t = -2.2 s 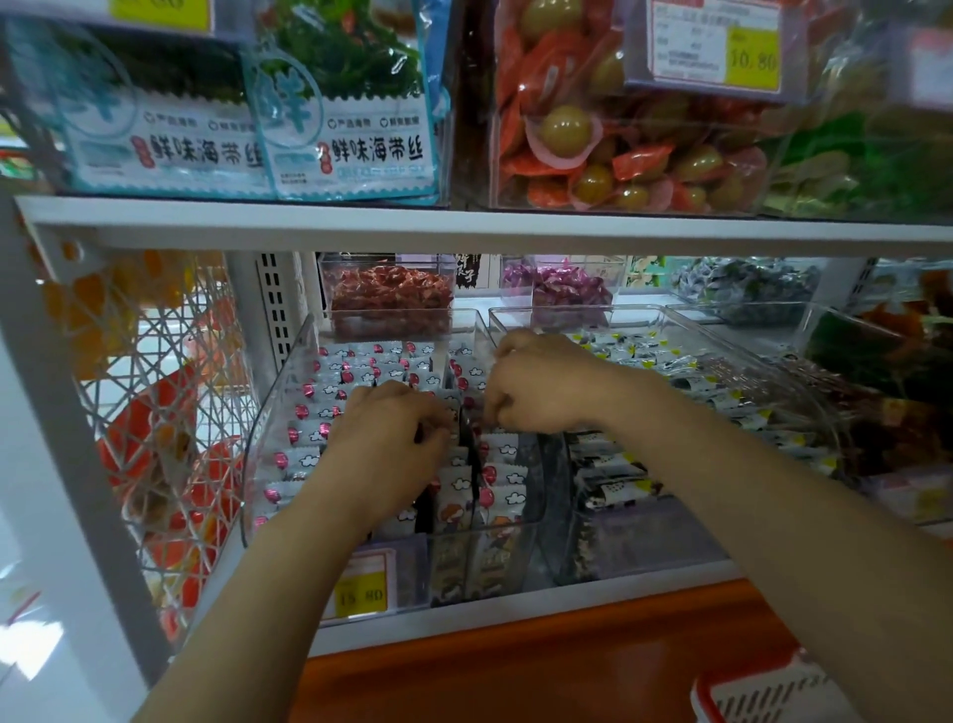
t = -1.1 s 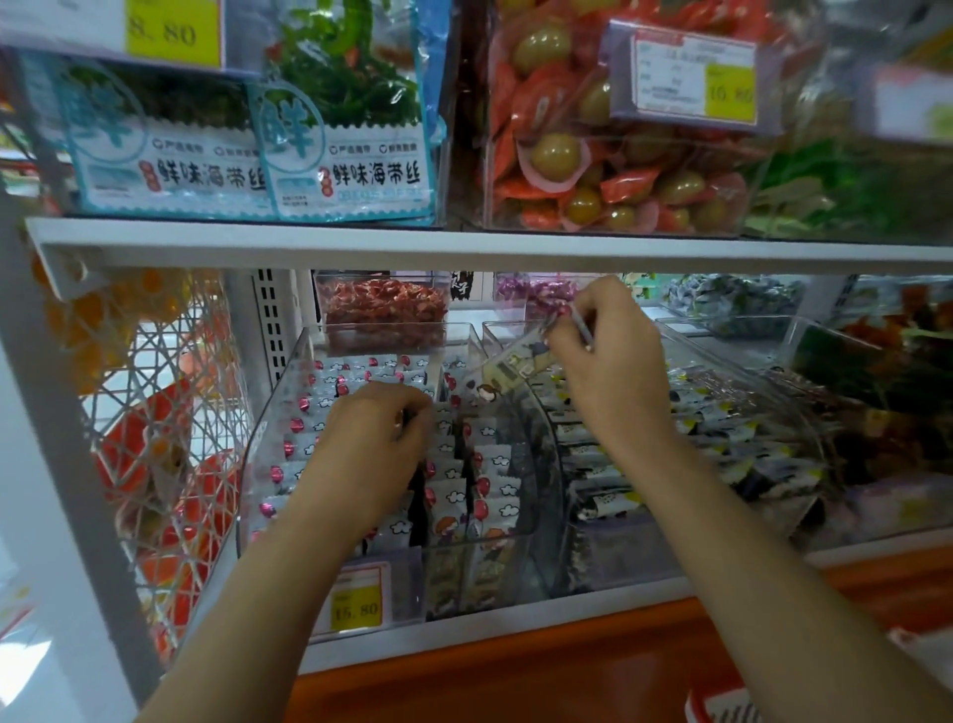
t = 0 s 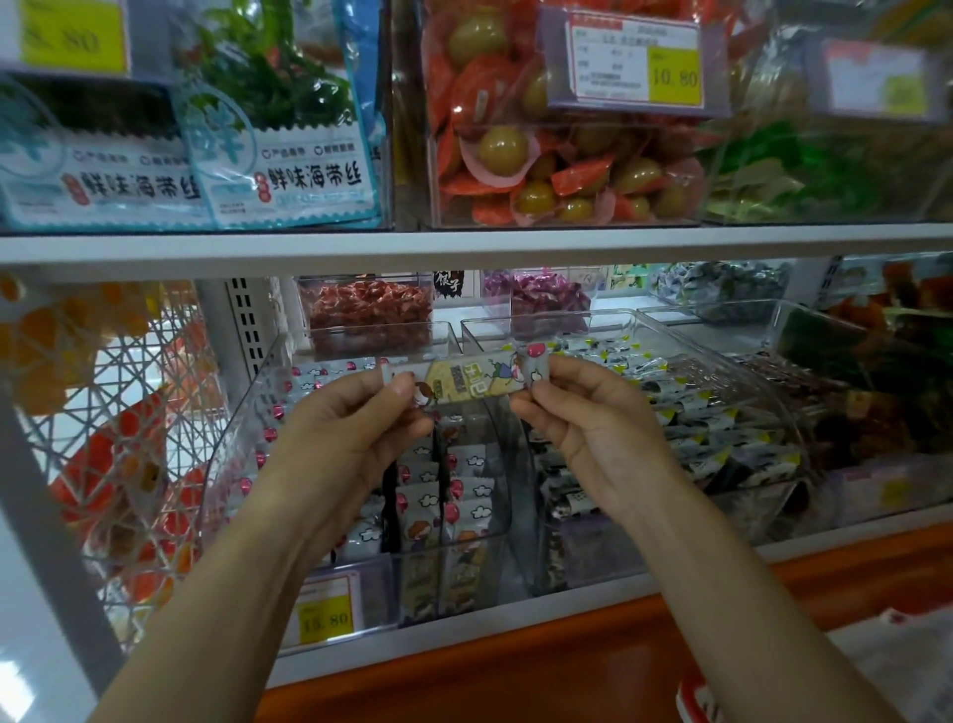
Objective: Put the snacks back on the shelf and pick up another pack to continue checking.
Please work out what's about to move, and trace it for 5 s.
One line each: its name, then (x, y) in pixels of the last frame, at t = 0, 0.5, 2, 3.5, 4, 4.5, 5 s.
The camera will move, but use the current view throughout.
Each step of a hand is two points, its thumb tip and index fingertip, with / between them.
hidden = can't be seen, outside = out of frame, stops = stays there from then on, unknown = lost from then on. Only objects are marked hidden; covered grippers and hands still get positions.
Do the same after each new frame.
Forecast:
white cartoon snack bar packet: (468, 377) (472, 397) (491, 431) (485, 368) (444, 415) hidden hidden
white cartoon snack bar packet: hidden hidden hidden hidden hidden (437, 393) (450, 365)
left hand: (409, 386)/(425, 399) (428, 398)/(435, 358) (446, 419)/(454, 406) (464, 433)/(465, 418) (446, 437)/(455, 406) (419, 438)/(419, 421) (399, 412)/(405, 391)
right hand: (527, 391)/(524, 369) (519, 386)/(514, 361) (531, 403)/(525, 420) (502, 349)/(504, 351) (445, 403)/(446, 412) (438, 375)/(429, 375) (487, 313)/(496, 322)

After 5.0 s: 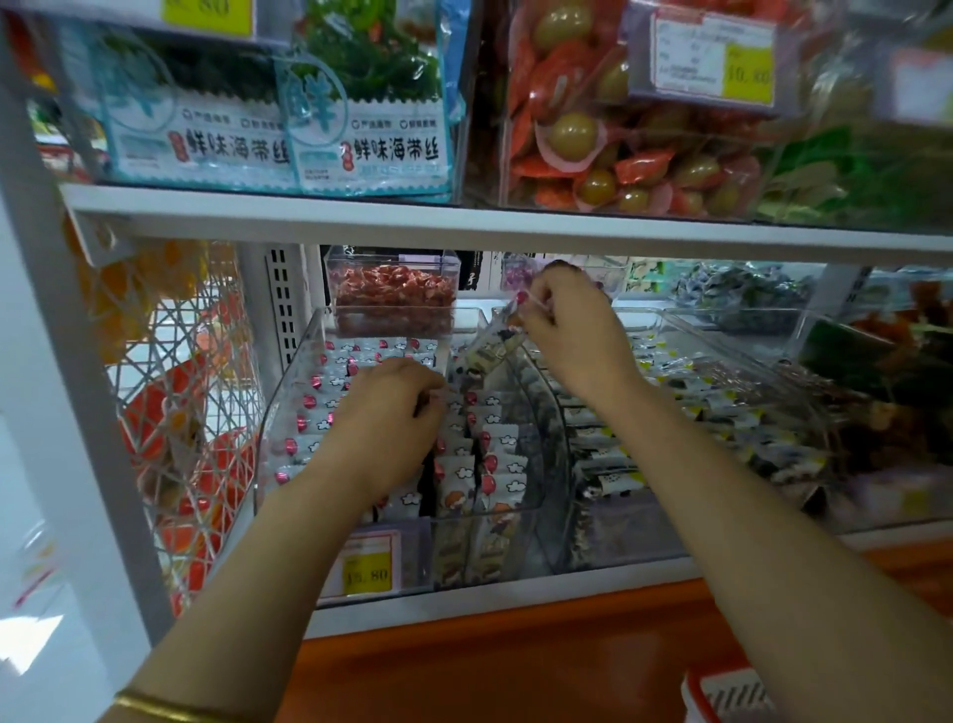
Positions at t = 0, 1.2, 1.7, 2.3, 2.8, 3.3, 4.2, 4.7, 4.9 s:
white cartoon snack bar packet: (488, 346) (521, 365) (534, 379) (533, 404) (524, 400) (537, 403) (577, 333) (473, 347) (466, 382)
left hand: (438, 387)/(442, 368) (463, 342)/(465, 361) (504, 384)/(495, 336) (500, 370)/(511, 388) (510, 396)/(517, 374) (507, 391)/(525, 374) (436, 340)/(433, 318) (484, 398)/(483, 384) (473, 397)/(473, 376)
right hand: (528, 298)/(537, 307) (586, 356)/(587, 358) (562, 359)/(560, 358) (556, 362)/(547, 374) (552, 358)/(545, 375) (573, 370)/(565, 387) (599, 323)/(611, 301) (474, 337)/(478, 319) (468, 372)/(459, 368)

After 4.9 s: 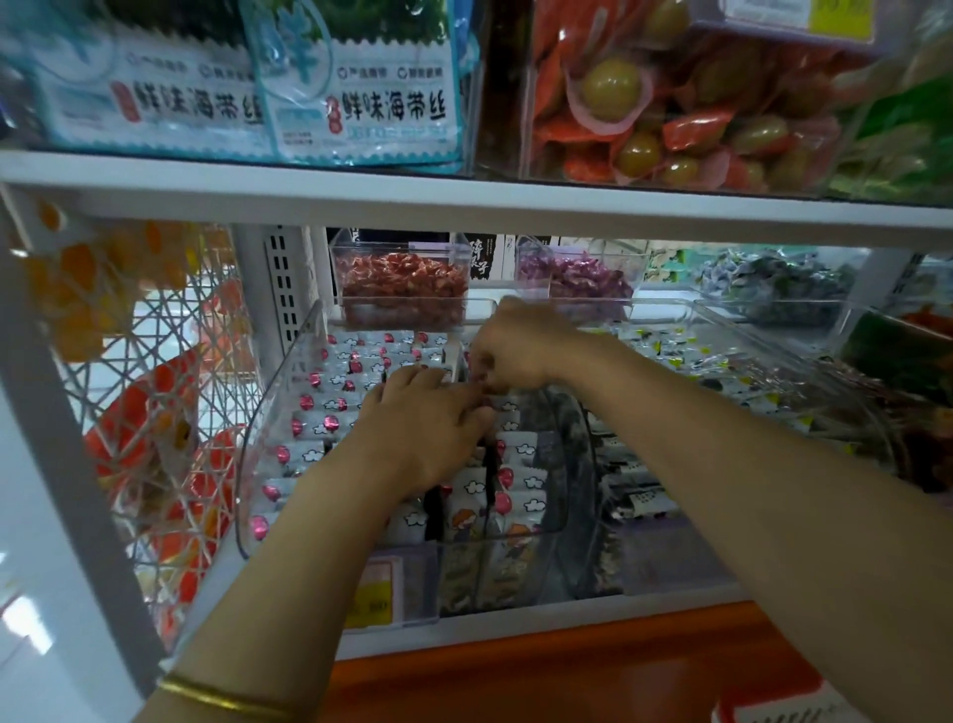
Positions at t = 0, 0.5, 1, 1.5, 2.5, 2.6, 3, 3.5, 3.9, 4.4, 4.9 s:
white cartoon snack bar packet: hidden (476, 362) (509, 320) (530, 361) (537, 352) (537, 353) (540, 367) (568, 387) (568, 415) (557, 400) (566, 397)
left hand: (487, 400)/(487, 376) (469, 411)/(460, 385) (454, 373)/(443, 324) (452, 351)/(465, 371) (449, 354)/(456, 366) (451, 352)/(455, 371) (478, 365)/(493, 344) (524, 392)/(532, 327) (538, 391)/(527, 402) (541, 393)/(533, 355) (513, 374)/(532, 347)
right hand: (482, 371)/(472, 366) (488, 347)/(477, 341) (564, 263)/(563, 276) (596, 344)/(591, 354) (611, 370)/(608, 354) (606, 374)/(609, 356) (613, 350)/(606, 372) (603, 355)/(608, 377) (591, 362)/(594, 383) (590, 352)/(585, 378) (622, 374)/(600, 390)

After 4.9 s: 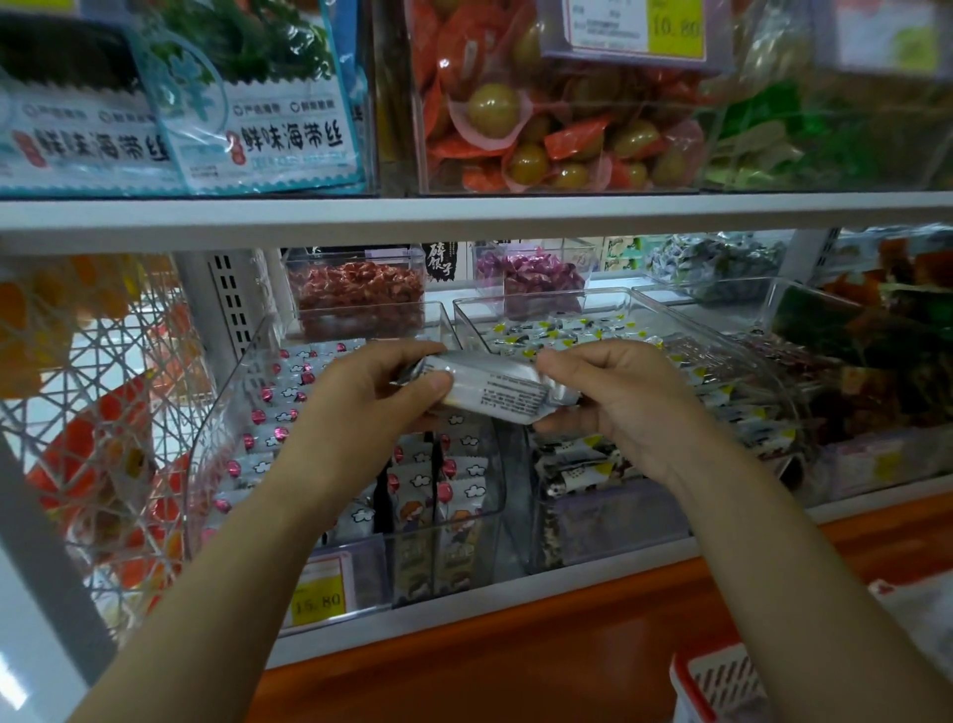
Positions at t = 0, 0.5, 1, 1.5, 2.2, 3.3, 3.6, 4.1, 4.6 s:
white cartoon snack bar packet: (491, 388) (491, 339) (437, 329) (431, 371) hidden hidden hidden hidden hidden
white cartoon snack bar packet: hidden hidden hidden hidden (427, 347) (462, 362) (473, 352) (493, 354) (470, 361)
left hand: (442, 371)/(456, 345) (400, 331)/(415, 330) (446, 396)/(442, 371) (436, 396)/(441, 377) (422, 400)/(418, 405) (379, 357)/(396, 388) (405, 362)/(413, 360) (433, 386)/(448, 352) (425, 367)/(426, 336)
right hand: (538, 361)/(523, 378) (526, 328)/(524, 308) (446, 302)/(454, 290) (436, 350)/(427, 359) (431, 327)/(431, 327) (533, 358)/(523, 361) (542, 363)/(539, 356) (566, 351)/(560, 345) (532, 358)/(531, 365)

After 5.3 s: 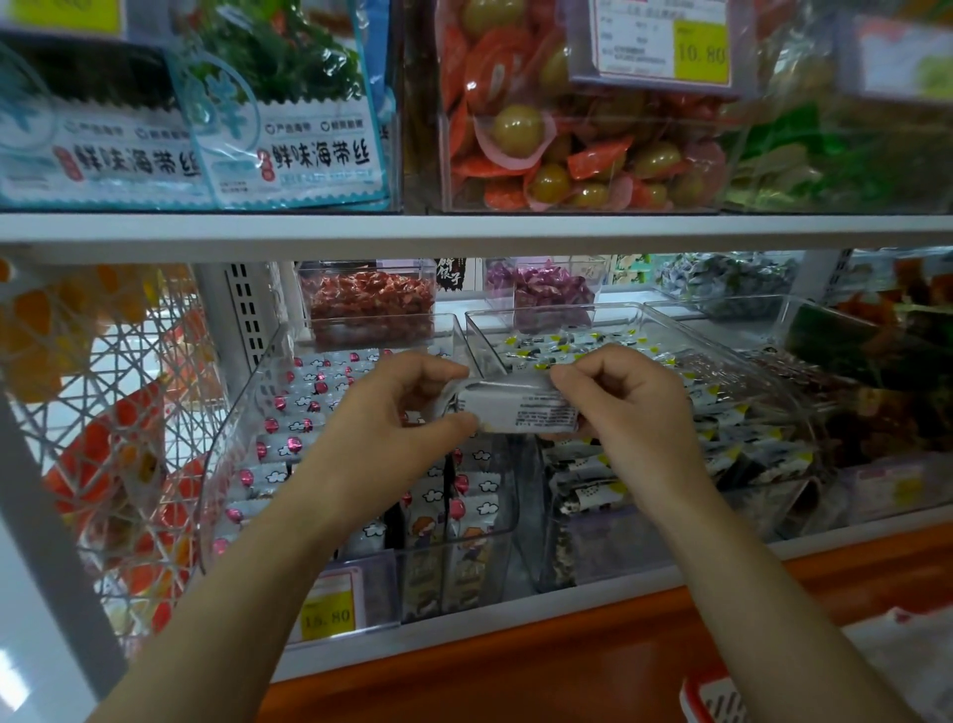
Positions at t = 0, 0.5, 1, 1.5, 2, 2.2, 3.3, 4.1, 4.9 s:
white cartoon snack bar packet: (514, 405) (483, 435) (500, 419) (474, 382) (511, 324) (498, 318) (435, 370) hidden hidden
white cartoon snack bar packet: hidden hidden hidden hidden hidden hidden hidden (431, 353) (482, 365)
left hand: (477, 404)/(476, 370) (458, 404)/(444, 438) (463, 413)/(473, 380) (424, 380)/(440, 407) (435, 360)/(429, 363) (456, 365)/(439, 388) (441, 385)/(423, 415) (427, 396)/(402, 419) (415, 371)/(433, 387)
right hand: (553, 368)/(555, 394) (524, 388)/(521, 402) (547, 384)/(538, 400) (503, 410)/(505, 349) (532, 315)/(546, 304) (516, 307)/(534, 303) (435, 360)/(432, 354) (441, 320)/(437, 318) (553, 342)/(541, 339)

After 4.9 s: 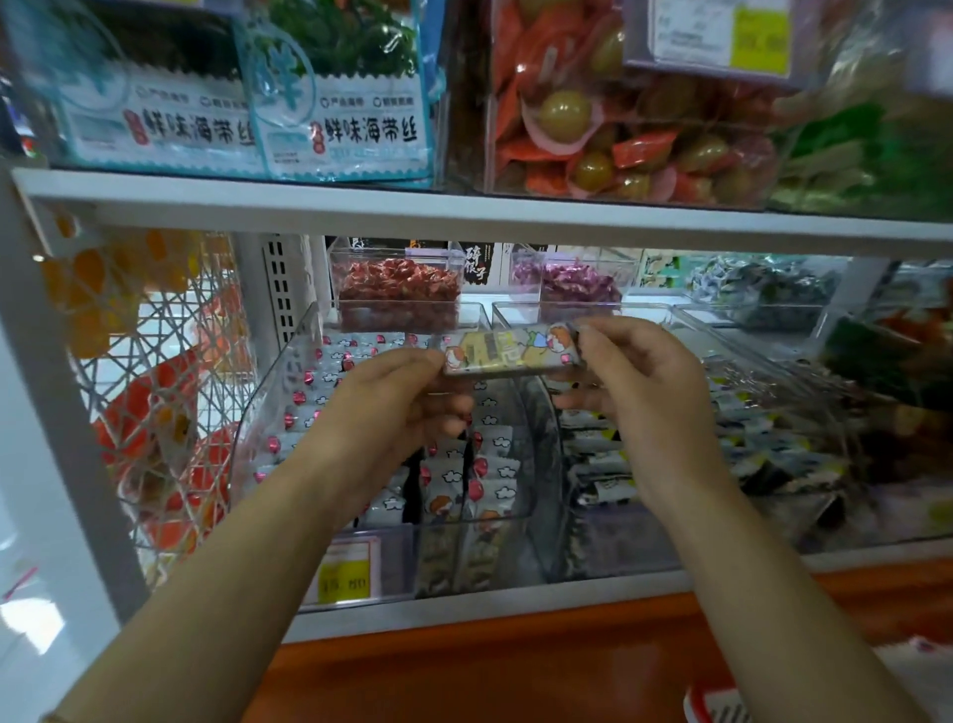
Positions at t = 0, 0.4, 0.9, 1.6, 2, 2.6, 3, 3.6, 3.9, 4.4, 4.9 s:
white cartoon snack bar packet: (509, 350) (532, 356) (522, 369) (532, 411) (512, 423) (539, 408) (504, 363) (588, 322) (586, 327) (566, 334) (469, 302)
left hand: (442, 352)/(459, 369) (453, 356)/(452, 362) (463, 364)/(473, 346) (506, 388)/(488, 395) (482, 389)/(476, 415) (484, 381)/(501, 339) (454, 357)/(480, 360) (477, 341)/(461, 359) (475, 345)/(470, 359) (480, 350)/(464, 361) (475, 357)/(461, 368)
right hand: (583, 332)/(571, 328) (616, 333)/(599, 359) (581, 360)/(567, 341) (561, 360)/(563, 388) (553, 371)/(547, 391) (585, 383)/(575, 401) (538, 374)/(539, 333) (619, 311)/(643, 310) (608, 313)/(634, 313) (593, 324)/(605, 314) (464, 297)/(471, 280)

